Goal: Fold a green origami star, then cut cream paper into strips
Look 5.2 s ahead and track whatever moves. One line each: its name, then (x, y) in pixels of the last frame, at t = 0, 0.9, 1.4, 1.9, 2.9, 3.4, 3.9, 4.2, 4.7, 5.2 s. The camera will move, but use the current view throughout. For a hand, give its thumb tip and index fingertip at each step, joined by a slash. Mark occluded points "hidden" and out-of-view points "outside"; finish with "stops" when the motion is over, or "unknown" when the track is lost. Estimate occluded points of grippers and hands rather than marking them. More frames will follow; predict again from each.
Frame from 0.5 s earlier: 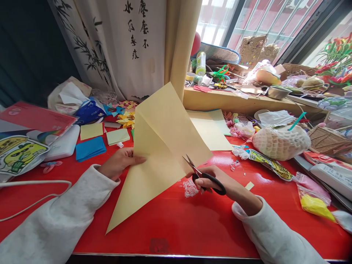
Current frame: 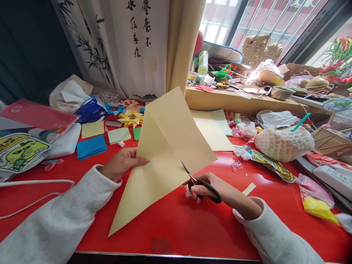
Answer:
black-handled scissors: (199, 184) (197, 184) (196, 184) (195, 183) (195, 185) (196, 184) (194, 186) stops
folded cream paper sheet: (157, 164) (156, 168) (156, 169) (155, 169) (153, 178) (155, 180) (154, 186) stops
left hand: (151, 160)/(153, 153) (152, 163)/(155, 155) (152, 163)/(155, 154) (151, 163)/(155, 155) (151, 165)/(156, 156) (154, 169)/(159, 161) stops
right hand: (190, 189)/(190, 193) (184, 186)/(192, 195) (185, 186)/(192, 195) (184, 186)/(192, 195) (188, 186)/(194, 204) (187, 185)/(189, 205) (182, 187)/(187, 199) stops

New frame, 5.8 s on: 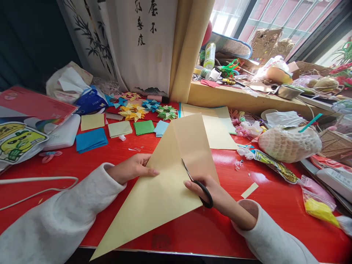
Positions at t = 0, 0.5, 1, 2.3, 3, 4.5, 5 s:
black-handled scissors: (197, 185) (197, 184) (196, 184) (192, 191) (192, 191) (189, 190) (189, 188)
folded cream paper sheet: (157, 192) (157, 194) (158, 198) (157, 209) (158, 211) (158, 220) (160, 225)
cream paper strip: hidden hidden hidden (190, 153) (191, 153) (190, 158) (191, 164)
left hand: (161, 174)/(167, 166) (161, 174)/(167, 166) (161, 178)/(169, 169) (172, 169)/(174, 168) (172, 170)/(175, 169) (174, 175)/(176, 176) (176, 181)/(181, 180)
right hand: (185, 184)/(197, 196) (184, 185)/(196, 196) (184, 185)/(196, 196) (178, 192)/(177, 200) (177, 194)/(176, 198) (175, 189)/(182, 200) (176, 188)/(188, 199)

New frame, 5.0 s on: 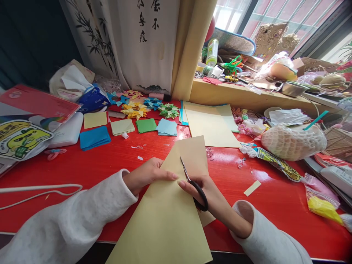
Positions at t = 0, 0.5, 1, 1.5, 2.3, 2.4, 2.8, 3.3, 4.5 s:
black-handled scissors: (193, 185) (193, 184) (194, 183) (194, 181) (193, 179) (194, 178) (217, 155) (216, 168) (236, 169)
folded cream paper sheet: (164, 220) (167, 224) (169, 227) (169, 227) (167, 227) (168, 226) (148, 187) (150, 191) (181, 170)
cream paper strip: (195, 161) (194, 166) (196, 168) (205, 212) stops
left hand: (180, 178)/(185, 177) (181, 183)/(186, 182) (183, 188)/(187, 188) (184, 191)/(189, 190) (185, 193)/(189, 193) (184, 187)/(188, 187) (158, 147)/(157, 149) (154, 156)/(150, 161) (157, 146)/(151, 151)
right hand: (180, 185)/(192, 195) (180, 186)/(194, 194) (180, 184)/(194, 192) (181, 182)/(195, 191) (182, 179)/(195, 189) (184, 175)/(190, 186) (210, 154)/(213, 143) (215, 161)/(211, 157) (208, 157)/(195, 158)

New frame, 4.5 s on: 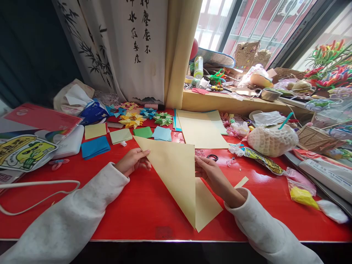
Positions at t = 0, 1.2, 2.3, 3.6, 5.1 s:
folded cream paper sheet: (175, 170) (175, 177) (180, 180) (173, 180) (166, 170)
left hand: (153, 151)/(148, 156) (149, 154)/(150, 135) (157, 164)/(163, 154) (141, 187)/(155, 182) (147, 162)/(145, 152)
right hand: (197, 157)/(186, 159) (189, 171)/(189, 150) (192, 166)/(194, 158) (199, 179)/(183, 174) (196, 171)/(196, 162)

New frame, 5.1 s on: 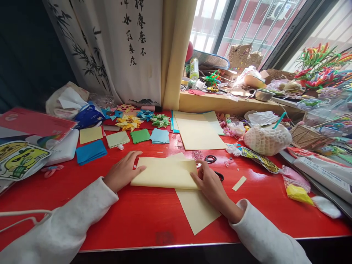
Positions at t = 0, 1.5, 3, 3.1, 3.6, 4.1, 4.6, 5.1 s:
folded cream paper sheet: (165, 173) (164, 162) (167, 165) stops
left hand: (145, 166)/(143, 155) (141, 154)/(136, 149) (144, 155)/(142, 156) (144, 155)/(142, 156) (143, 154)/(140, 158) stops
right hand: (195, 173)/(195, 164) (199, 152)/(191, 154) (197, 155)/(205, 162) (197, 155)/(206, 163) (197, 155)/(200, 161) (198, 155)/(193, 156) stops

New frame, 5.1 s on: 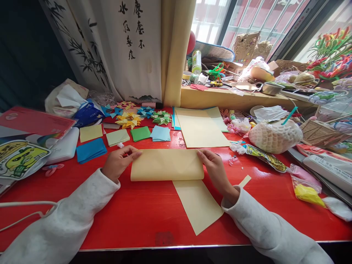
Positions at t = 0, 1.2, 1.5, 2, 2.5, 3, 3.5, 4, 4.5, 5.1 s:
folded cream paper sheet: (167, 165) (167, 166) (166, 170) (168, 171) stops
left hand: (142, 152)/(138, 156) (142, 153)/(138, 156) (142, 155)/(139, 159) (142, 157)/(140, 161) (141, 159)/(140, 163) (141, 162)/(145, 165) (142, 166)/(152, 164) (158, 184)/(161, 165) (159, 180)/(164, 165) (160, 184)/(168, 168)
right hand: (200, 153)/(194, 154) (201, 153)/(195, 156) (196, 155)/(197, 163) (195, 156)/(196, 164) (195, 156)/(195, 164) (195, 156)/(195, 164) (195, 156)/(194, 163) (194, 156)/(193, 163) (194, 156)/(193, 163) (192, 166)/(186, 152)

